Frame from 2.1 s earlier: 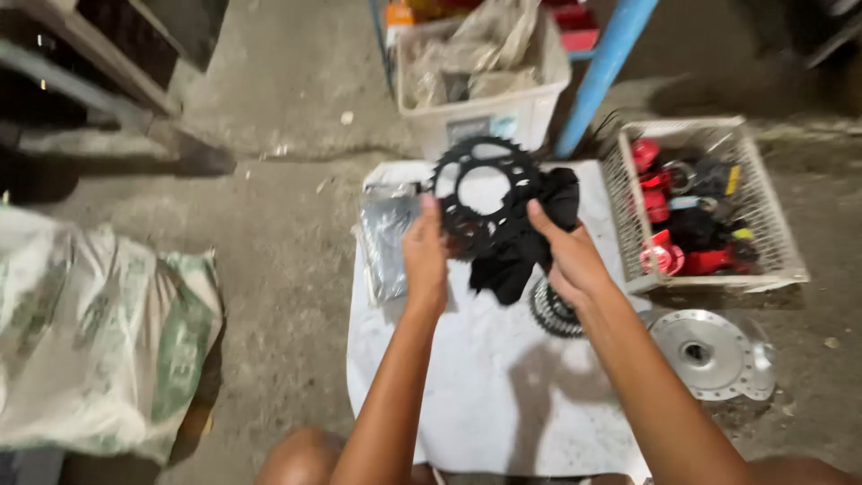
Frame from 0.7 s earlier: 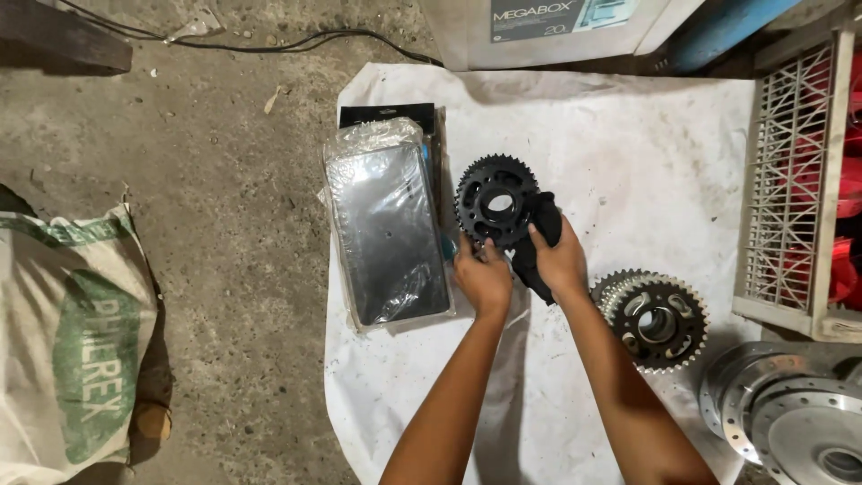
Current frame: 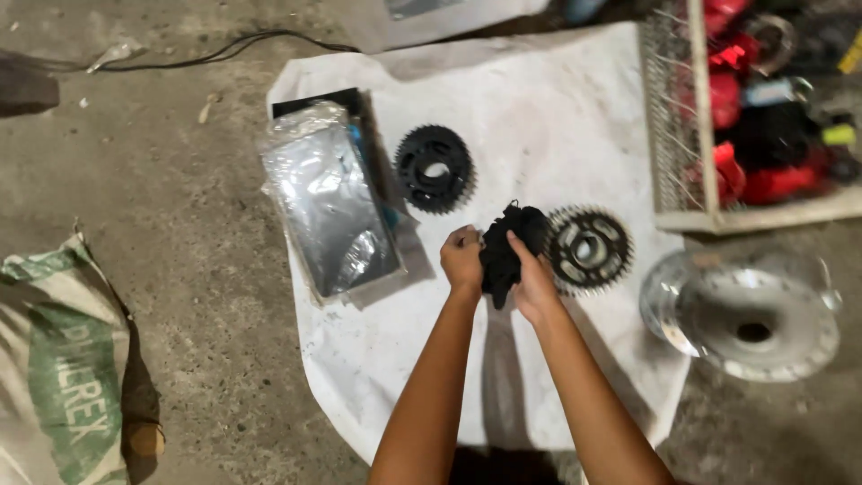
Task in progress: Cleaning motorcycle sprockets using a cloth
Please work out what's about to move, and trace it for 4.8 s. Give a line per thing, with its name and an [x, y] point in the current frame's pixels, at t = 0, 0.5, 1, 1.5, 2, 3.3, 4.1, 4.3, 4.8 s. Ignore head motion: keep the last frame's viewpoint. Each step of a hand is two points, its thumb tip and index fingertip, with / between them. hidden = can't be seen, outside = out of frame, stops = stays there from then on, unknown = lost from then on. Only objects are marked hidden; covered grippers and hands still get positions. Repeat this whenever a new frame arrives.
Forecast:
black cloth: [506, 249] [525, 221] [527, 212] [540, 222] [542, 229] [534, 172] [471, 255] [488, 264] [420, 185]
black sprocket: [587, 249] [513, 176] [508, 186] [511, 201] [515, 204] [489, 176] [394, 214] [382, 253] [377, 324]
left hand: [472, 227]/[468, 227] [494, 194]/[480, 187] [498, 204]/[471, 189] [510, 216]/[496, 217] [521, 214]/[491, 213] [457, 173]/[469, 158] [389, 198]/[425, 198] [335, 180]/[418, 175] [358, 218]/[417, 231]
right hand: [496, 216]/[518, 231] [520, 199]/[534, 205] [512, 213]/[531, 210] [524, 228]/[534, 231] [526, 232]/[537, 237] [546, 136]/[540, 149] [436, 260]/[458, 232] [489, 246]/[511, 238] [429, 220]/[426, 141]

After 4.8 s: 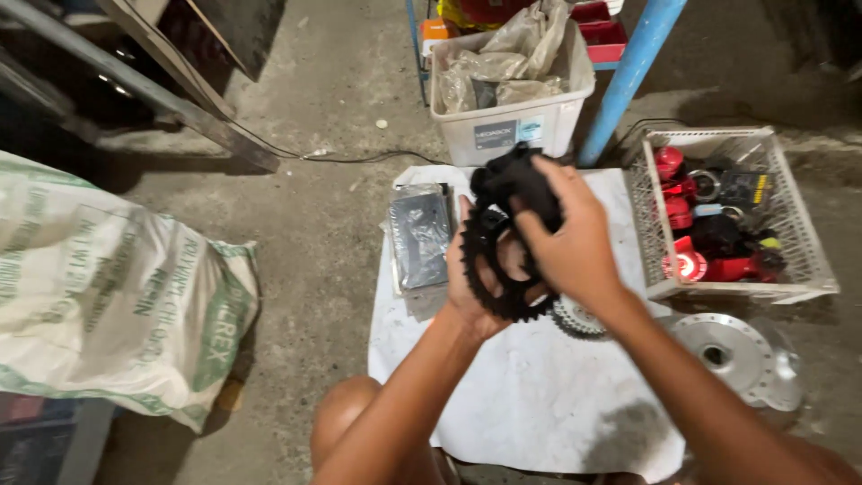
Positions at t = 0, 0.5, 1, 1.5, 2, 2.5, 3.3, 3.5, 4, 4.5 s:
black cloth: [519, 189] [482, 229] [428, 267] [459, 214] [505, 160] [473, 175] [556, 125] [651, 64] [684, 160] [528, 134]
black sprocket: [509, 261] [480, 280] [449, 226] [460, 248] [452, 229] [443, 249] [467, 209] [462, 210] [485, 212] [478, 216]
left hand: [478, 205]/[517, 218] [449, 198]/[505, 200] [411, 162]/[485, 148] [421, 169]/[495, 158] [392, 175]/[454, 168] [375, 168]/[438, 147] [393, 177]/[480, 146] [388, 185]/[470, 148] [419, 185]/[493, 153] [417, 186]/[491, 147]
right hand: [520, 215]/[530, 159] [479, 256]/[473, 205] [438, 304]/[412, 243] [444, 259]/[443, 192] [489, 181]/[489, 123] [448, 216]/[470, 136] [567, 135]/[562, 74] [680, 52]/[739, 53] [787, 156]/[738, 67] [522, 153]/[541, 103]

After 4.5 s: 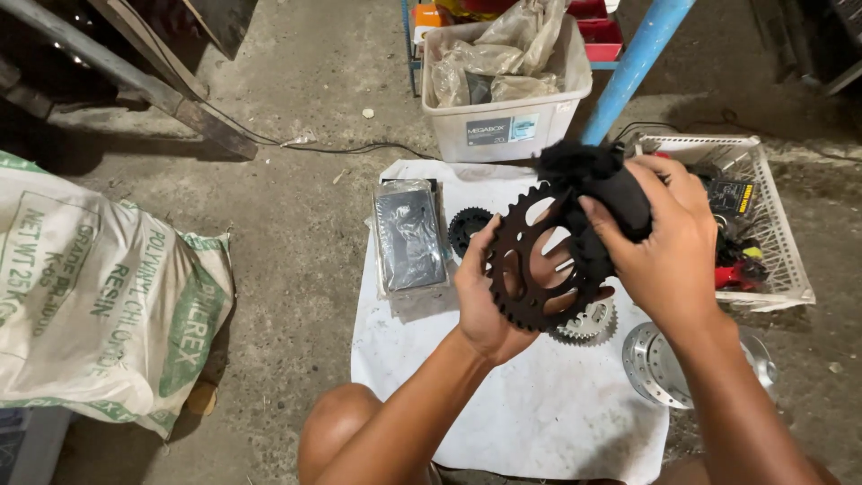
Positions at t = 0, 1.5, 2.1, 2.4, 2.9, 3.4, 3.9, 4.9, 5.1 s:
black cloth: [599, 195] [514, 268] [576, 225] [479, 278] [585, 225] [491, 284] [609, 212] [631, 224] [707, 202]
black sprocket: [544, 256] [535, 245] [544, 273] [525, 232] [510, 251] [540, 242] [543, 272] [503, 241] [532, 258]
left hand: [496, 219]/[565, 200] [467, 213]/[527, 222] [509, 225]/[577, 232] [458, 209]/[531, 205] [443, 201]/[530, 186] [466, 221]/[532, 224] [476, 219]/[565, 212] [430, 197]/[521, 172] [463, 208]/[549, 202]
right hand: [591, 210]/[616, 172] [535, 298]/[530, 244] [589, 228]/[605, 199] [501, 325]/[489, 283] [584, 235]/[582, 202] [502, 341]/[493, 289] [606, 224]/[623, 189] [624, 221]/[636, 183] [720, 199]/[800, 169]

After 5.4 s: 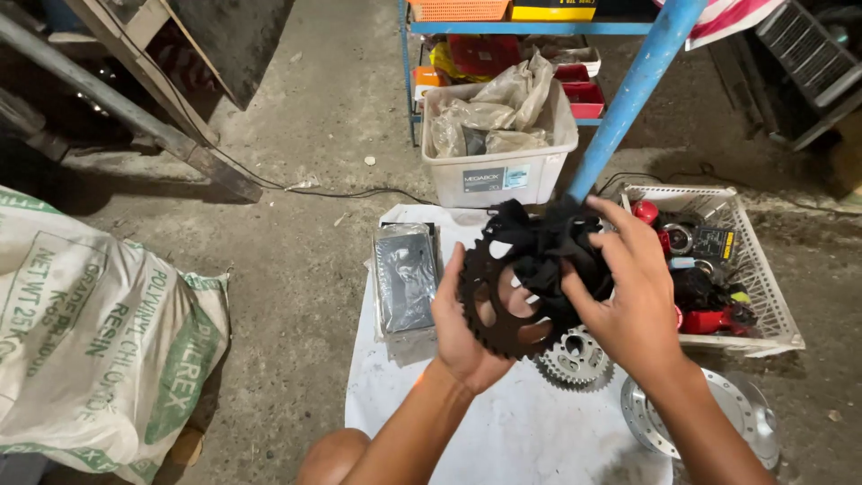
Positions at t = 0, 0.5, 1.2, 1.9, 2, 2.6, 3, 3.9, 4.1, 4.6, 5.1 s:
black cloth: [555, 253] [621, 231] [557, 256] [546, 258] [552, 254] [550, 263] [501, 318] [544, 302] [576, 259] [548, 283] [555, 282]
black sprocket: [515, 294] [529, 300] [510, 294] [504, 288] [510, 290] [536, 327] [473, 265] [480, 274] [513, 301] [519, 317] [521, 317]
left hand: [451, 242]/[525, 241] [472, 249]/[548, 248] [451, 249]/[519, 248] [440, 250]/[508, 245] [450, 253]/[519, 258] [494, 277]/[551, 277] [413, 234]/[479, 225] [418, 239]/[483, 229] [457, 259]/[528, 251] [491, 267]/[551, 272] [507, 275]/[550, 280]
right hand: [566, 260]/[587, 244] [620, 243]/[634, 214] [537, 283]/[558, 234] [543, 286]/[549, 237] [549, 278]/[563, 249] [549, 289]/[542, 234] [530, 355]/[484, 317] [566, 332]/[518, 311] [586, 291]/[577, 249] [556, 321]/[539, 267] [565, 315]/[543, 274]

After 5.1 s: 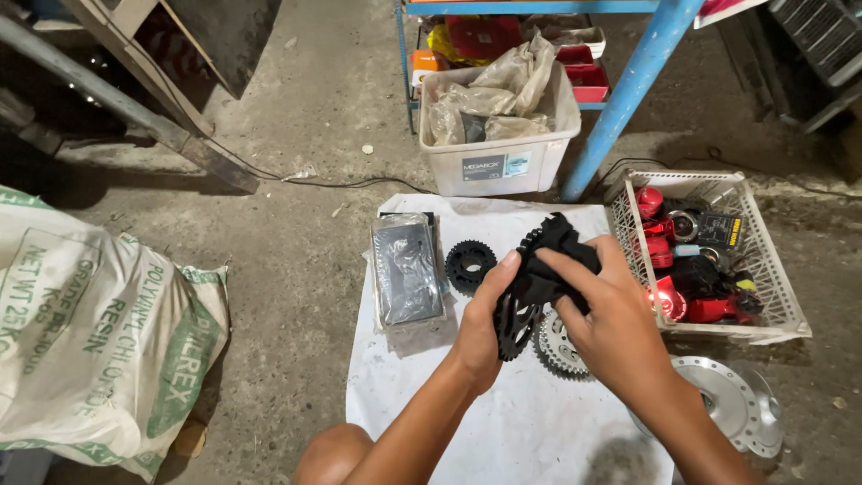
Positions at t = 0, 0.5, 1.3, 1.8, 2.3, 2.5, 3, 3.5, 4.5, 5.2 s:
black cloth: [555, 267] [560, 265] [559, 265] [550, 307] [604, 290] [607, 291] [597, 302] [504, 350] [561, 340] [501, 360]
black sprocket: [520, 303] [518, 291] [509, 285] [502, 257] [510, 267] [512, 268] [528, 268] [475, 257] [478, 261] [443, 287]
left hand: [506, 259]/[550, 265] [520, 270]/[540, 231] [500, 258]/[532, 220] [526, 273]/[516, 215] [551, 324]/[528, 210] [551, 333]/[532, 209] [515, 254]/[538, 270] [479, 263]/[465, 254] [477, 245]/[455, 198] [479, 274]/[487, 247]
right hand: [565, 300]/[543, 259] [572, 300]/[543, 258] [574, 298]/[540, 246] [565, 273]/[561, 300] [615, 281]/[583, 289] [598, 281]/[564, 287] [582, 295]/[558, 292] [519, 325]/[504, 317] [539, 319]/[521, 309] [507, 368]/[466, 335]

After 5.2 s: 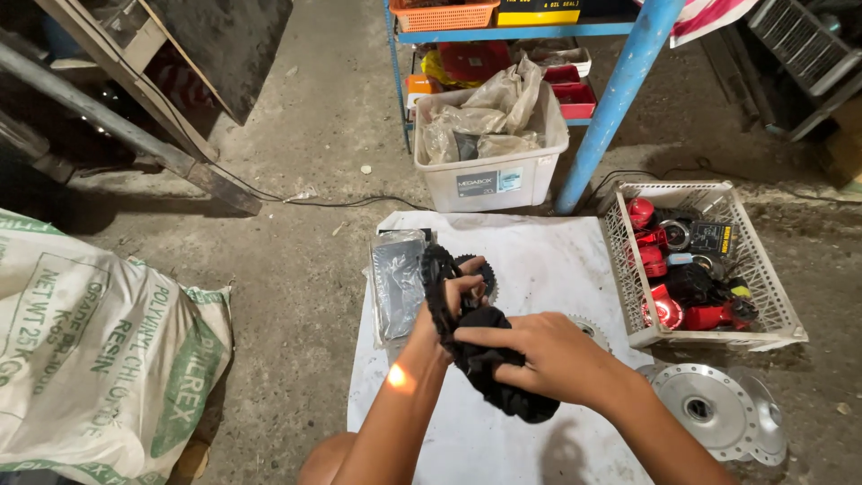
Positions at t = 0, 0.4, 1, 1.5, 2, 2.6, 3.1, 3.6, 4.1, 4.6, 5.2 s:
black cloth: [498, 364] [507, 338] [507, 380] [608, 294] [510, 340] [541, 348] [547, 312] [530, 298] [574, 305] [518, 308] [529, 330]
black sprocket: [442, 296] [471, 273] [452, 283] [449, 301] [477, 325] [484, 313] [513, 270] [477, 259] [480, 261] [458, 249] [480, 260]
left hand: [476, 282]/[484, 256] [479, 283]/[483, 270] [467, 279]/[475, 273] [487, 265]/[515, 254] [506, 298]/[513, 298] [472, 296]/[466, 243] [479, 246]/[496, 269] [447, 252]/[482, 222] [472, 279]/[493, 226] [474, 281]/[446, 213] [516, 322]/[449, 208]
right hand: [505, 372]/[463, 341] [512, 345]/[485, 310] [519, 351]/[479, 321] [596, 229]/[636, 280] [499, 307]/[503, 324] [512, 330]/[513, 315] [518, 332]/[521, 283] [529, 345]/[500, 291] [574, 302]/[563, 270] [519, 354]/[505, 290] [523, 359]/[512, 334]

